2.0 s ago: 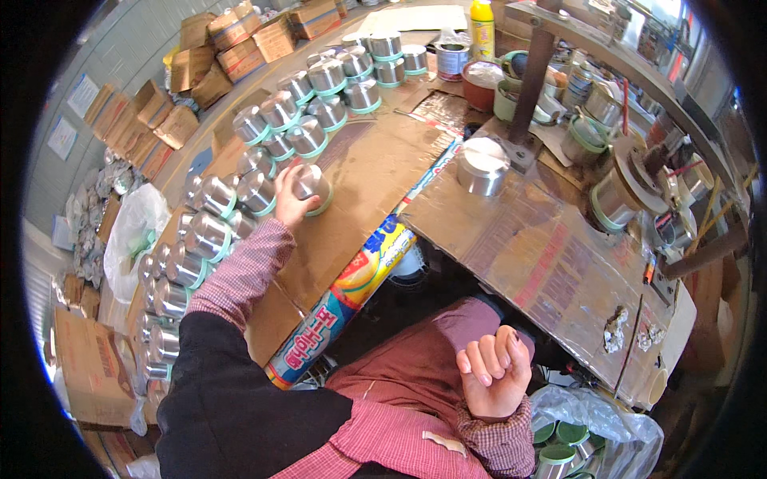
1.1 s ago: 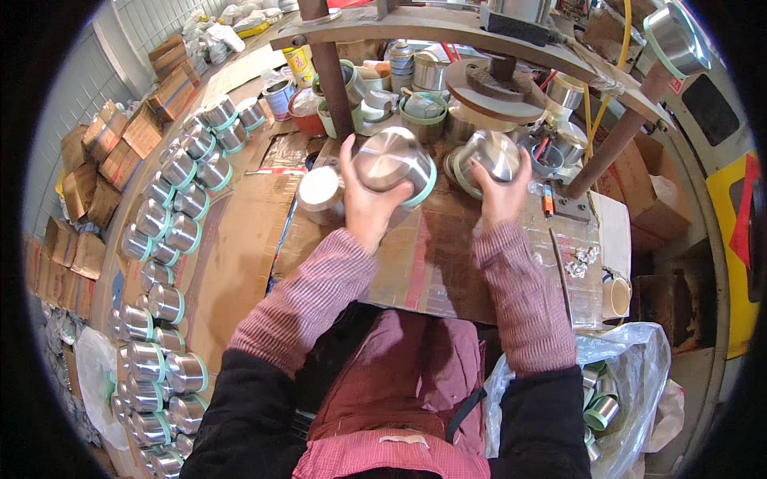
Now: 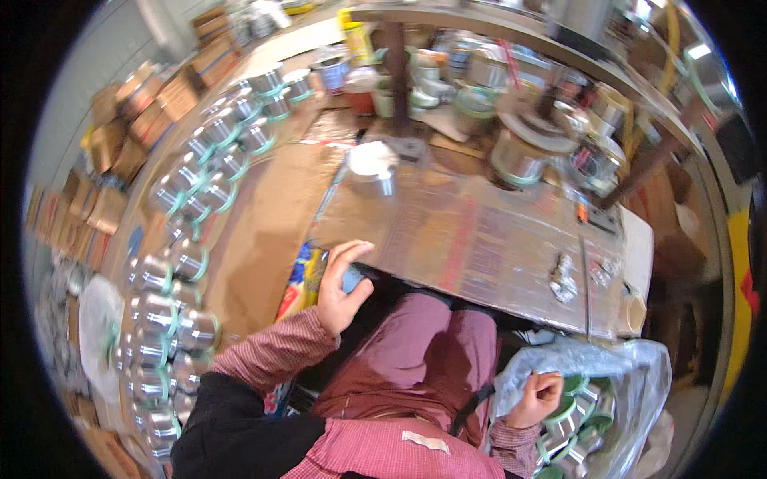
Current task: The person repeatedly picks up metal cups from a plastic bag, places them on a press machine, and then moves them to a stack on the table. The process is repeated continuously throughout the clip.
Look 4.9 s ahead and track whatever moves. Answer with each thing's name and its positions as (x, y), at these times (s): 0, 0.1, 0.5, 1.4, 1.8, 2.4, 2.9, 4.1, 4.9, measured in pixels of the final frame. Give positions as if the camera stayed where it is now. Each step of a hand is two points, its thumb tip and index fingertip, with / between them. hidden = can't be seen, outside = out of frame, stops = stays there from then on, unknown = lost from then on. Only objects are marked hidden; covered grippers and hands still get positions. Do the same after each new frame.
steel cup with green rim: (518, 158) (518, 158) (518, 158) (518, 158) (518, 158) (518, 158) (534, 163) hidden hidden
steel cup with green rim: (182, 230) (182, 230) (187, 230) (260, 237) (377, 233) (419, 216) (469, 140) (522, 156) (522, 156)
steel cup with green rim: (198, 331) (198, 331) (198, 331) (198, 331) (198, 331) (198, 331) (198, 331) (209, 286) (360, 251)
left hand: (366, 280)/(366, 246) (319, 267)/(316, 238) (189, 213)/(168, 214) (270, 265)/(250, 205) (369, 261)/(383, 199) (419, 253)/(375, 171) (478, 158)/(424, 107) (227, 261)/(206, 232) (353, 278)/(373, 286)
right hand: (530, 375)/(537, 391) (500, 359)/(510, 380) (467, 348)/(484, 362) (459, 344)/(475, 360) (456, 335)/(472, 354) (513, 188)/(559, 180) (522, 163)/(566, 164) (542, 374)/(546, 392) (480, 352)/(493, 369)

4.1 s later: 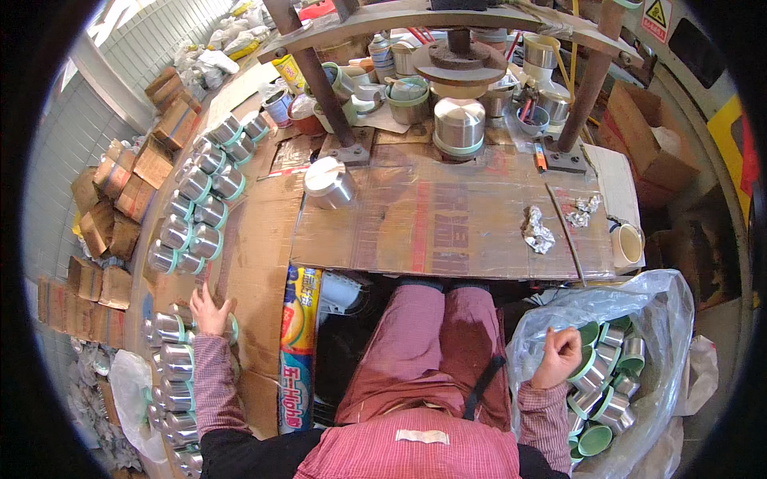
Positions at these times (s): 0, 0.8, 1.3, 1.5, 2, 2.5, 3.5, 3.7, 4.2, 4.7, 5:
steel cup with green rim: (459, 127) (459, 127) (459, 127) (459, 127) (457, 122) (573, 271) hidden hidden hidden hidden hidden
steel cup with green rim: (219, 327) (326, 257) (392, 239) (400, 228) (393, 165) (460, 127) stops
steel cup with green rim: (165, 328) (165, 328) (165, 328) (165, 328) (165, 328) (165, 328) (165, 328) (165, 328) (174, 327) (195, 260) (337, 241)
left hand: (230, 301)/(206, 280) (333, 284)/(348, 286) (388, 272)/(403, 218) (403, 267)/(390, 200) (410, 191)/(350, 144) (469, 147)/(425, 105) (364, 318)/(366, 323) (287, 308)/(290, 312) (174, 316)/(156, 310) (211, 279)/(185, 234) (341, 269)/(344, 209)
right hand: (548, 332)/(557, 349) (476, 325)/(493, 338) (469, 312)/(486, 324) (478, 271)/(490, 277) (445, 130)/(491, 101) (559, 299)/(611, 276) (481, 327)/(497, 346) (449, 340)/(468, 354) (457, 338)/(476, 349) (449, 333)/(467, 344) (447, 325)/(464, 336)

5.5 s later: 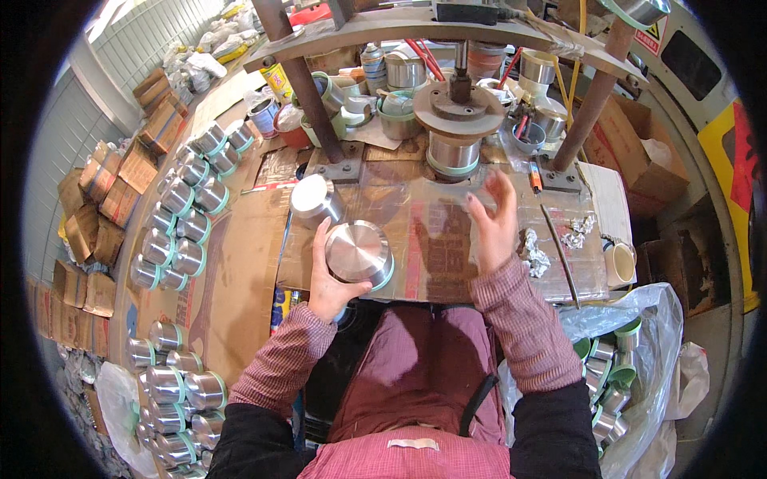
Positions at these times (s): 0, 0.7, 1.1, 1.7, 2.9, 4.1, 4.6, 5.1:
steel cup with green rim: (454, 152) (530, 236) (632, 372) hidden hidden hidden hidden hidden
steel cup with green rim: (360, 255) (448, 143) (453, 146) (453, 146) (453, 146) (452, 139) (544, 279) (617, 389)
steel cup with green rim: (141, 352) (141, 352) (141, 352) (141, 352) (120, 321) (373, 234) (448, 145) (454, 146)
left hand: (373, 287)/(328, 218) (459, 159)/(401, 109) (448, 208)/(412, 158) (389, 329)/(394, 327) (124, 320)/(103, 308) (373, 264)/(325, 202) (460, 159)/(406, 113) (443, 230)/(417, 182)
right hand: (469, 201)/(498, 178) (523, 256)/(570, 226) (624, 377)/(653, 377) (574, 357)/(578, 372) (436, 350)/(450, 361) (432, 153)/(488, 123) (519, 300)/(583, 268) (608, 391)/(636, 389)

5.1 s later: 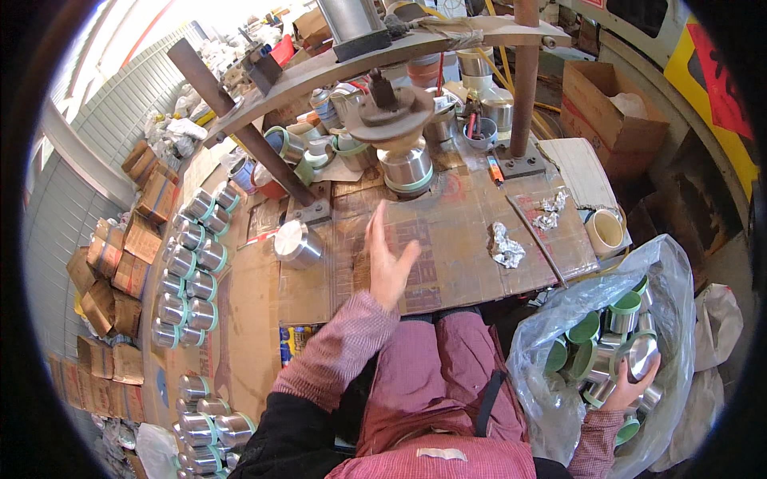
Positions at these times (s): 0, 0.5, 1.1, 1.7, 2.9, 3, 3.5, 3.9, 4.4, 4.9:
steel cup with green rim: (406, 166) (406, 166) (406, 166) (406, 166) (462, 234) (478, 269) (447, 280) (433, 271) (426, 271) (427, 277)
steel cup with green rim: (195, 429) (195, 429) (196, 425) (232, 377) (383, 166) (407, 162) stops
crumpled silvery-white wad: (506, 245) (506, 245) (506, 245) (506, 245) (506, 245) (506, 245) (506, 245) (487, 249) (434, 268) (495, 237)
left hand: (413, 244)/(379, 206) (360, 360)/(365, 358) (207, 417)/(181, 405) (250, 395)/(219, 357) (397, 182)/(334, 150) (421, 172)/(363, 135) (441, 312)/(448, 272) (434, 288)/(413, 247) (433, 284)/(407, 246) (431, 290)/(400, 250)
right hand: (628, 362)/(658, 352) (502, 346)/(518, 363) (435, 365)/(456, 372) (438, 354)/(460, 361) (450, 250)/(499, 200) (461, 299)/(519, 244) (454, 299)/(481, 251) (504, 263)/(506, 254) (444, 282)/(449, 275) (498, 266)/(503, 245)

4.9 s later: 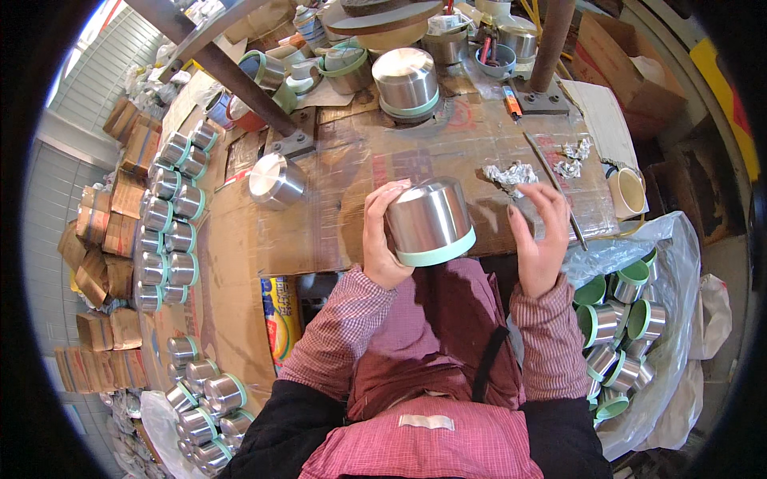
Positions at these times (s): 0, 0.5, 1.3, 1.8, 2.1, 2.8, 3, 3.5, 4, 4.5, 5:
steel cup with green rim: (429, 222) (527, 305) (632, 352) hidden hidden hidden hidden hidden hidden hidden hidden
steel cup with green rim: (406, 84) (406, 84) (406, 84) (406, 84) (406, 84) (406, 84) (406, 84) (417, 82) (599, 292) (629, 352) hidden
steel cup with green rim: (224, 393) (224, 393) (224, 393) (224, 393) (226, 389) (241, 343) (258, 303) (326, 113) (409, 81) (400, 90) (400, 90)
left hand: (433, 236)/(397, 187) (497, 335)/(500, 259) (509, 299)/(515, 296) (347, 345)/(346, 333) (234, 382)/(207, 372) (262, 352)/(216, 338) (280, 326)/(226, 290) (360, 121)/(291, 111) (425, 107)/(369, 77) (414, 287)/(395, 243) (253, 357)/(237, 343)
right hand: (513, 215)/(521, 190) (532, 314)/(550, 270) (619, 369)/(648, 348) (528, 317)/(539, 341) (489, 309)/(508, 331) (435, 277)/(456, 289) (435, 176)/(451, 155) (402, 85)/(463, 50) (593, 315)/(640, 289) (613, 350)/(634, 335) (572, 287)/(578, 303)

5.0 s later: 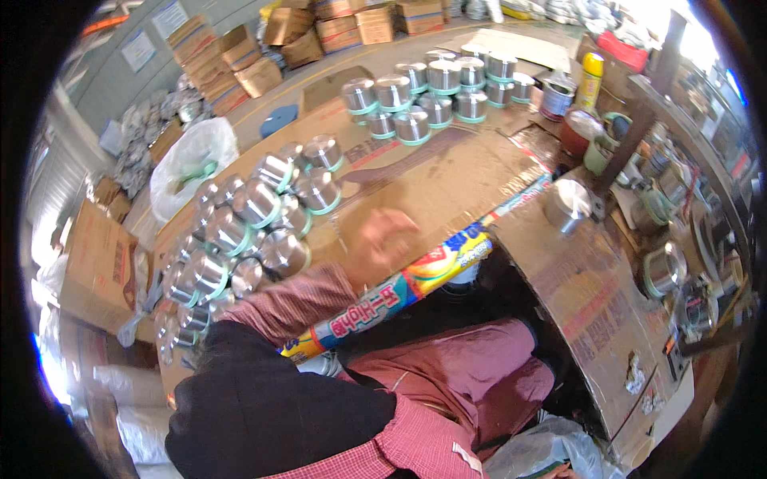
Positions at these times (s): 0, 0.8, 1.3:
steel cup with green rim: (274, 172) (302, 126) (561, 266)
left hand: (398, 248)/(408, 227) (292, 147)/(290, 103) (529, 279)/(576, 247)
right hand: (569, 460)/(557, 471) (567, 413)/(564, 428) (622, 321)/(639, 321)

